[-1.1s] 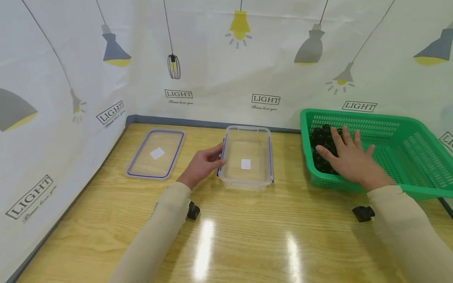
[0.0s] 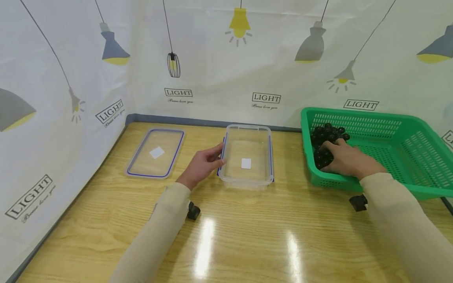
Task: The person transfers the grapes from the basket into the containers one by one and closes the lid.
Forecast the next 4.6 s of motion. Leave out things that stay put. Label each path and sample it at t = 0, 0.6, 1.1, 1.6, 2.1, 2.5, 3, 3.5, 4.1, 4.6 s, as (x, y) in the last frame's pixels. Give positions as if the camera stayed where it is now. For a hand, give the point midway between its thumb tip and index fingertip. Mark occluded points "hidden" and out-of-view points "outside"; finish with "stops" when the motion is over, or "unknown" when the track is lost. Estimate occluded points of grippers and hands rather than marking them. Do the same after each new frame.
small bunch of dark grapes: (323, 154) (322, 156) (322, 156) (322, 155) (325, 156) (328, 144) (314, 120) (262, 128) (247, 139) (246, 145)
right hand: (315, 159) (313, 160) (314, 163) (314, 163) (320, 158) (330, 141) (309, 120) (259, 127) (244, 139) (242, 144)

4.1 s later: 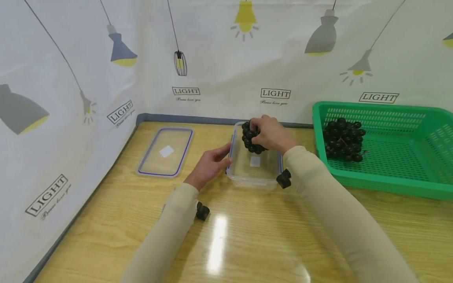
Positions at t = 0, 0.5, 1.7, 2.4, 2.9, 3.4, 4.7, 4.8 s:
right hand: (253, 137) (250, 141) (266, 126) (335, 138) (332, 148) (329, 146) unknown

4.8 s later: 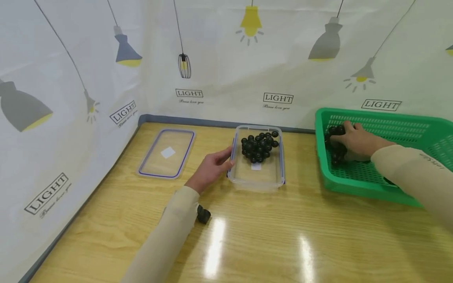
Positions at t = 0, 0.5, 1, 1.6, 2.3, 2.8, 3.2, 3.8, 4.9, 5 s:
large bunch of dark grapes: (339, 143) (355, 126) (340, 109) (272, 137) (254, 155) (253, 157) (253, 158) (252, 161) stops
right hand: (333, 147) (343, 135) (331, 118) (274, 144) (255, 161) (254, 166) (254, 167) (248, 161) (247, 166) (246, 166)

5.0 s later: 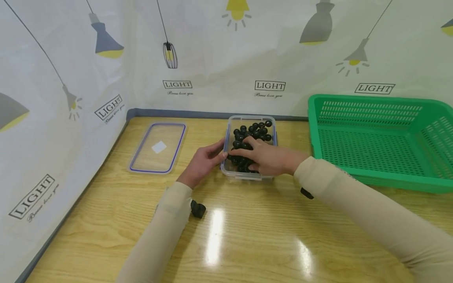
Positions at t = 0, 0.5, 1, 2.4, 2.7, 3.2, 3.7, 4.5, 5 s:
clear plastic lid with blue seal: (159, 147) (159, 147) (159, 147) (159, 147) (160, 149) (160, 148) (161, 148) (172, 139) (201, 133)
left hand: (228, 145) (227, 145) (226, 144) (137, 138) (141, 139) (141, 139) (144, 140) (151, 131) (178, 123)
right hand: (239, 158) (238, 159) (237, 156) (191, 138) (186, 139) (183, 139) (182, 139) (195, 127) (232, 118)

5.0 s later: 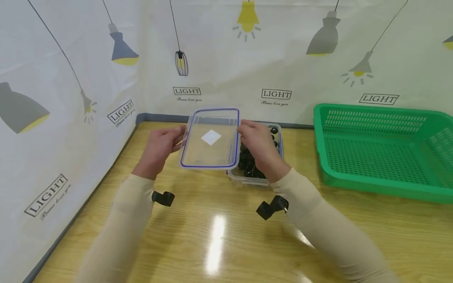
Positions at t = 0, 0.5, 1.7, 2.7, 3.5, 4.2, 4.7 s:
clear plastic lid with blue seal: (211, 138) (247, 142) (258, 144) (263, 112) (265, 129) (259, 142) (257, 146)
left hand: (188, 128) (221, 130) (231, 130) (227, 111) (232, 120) (234, 134) (234, 138)
right hand: (240, 124) (278, 129) (290, 130) (305, 109) (299, 117) (286, 132) (282, 135)

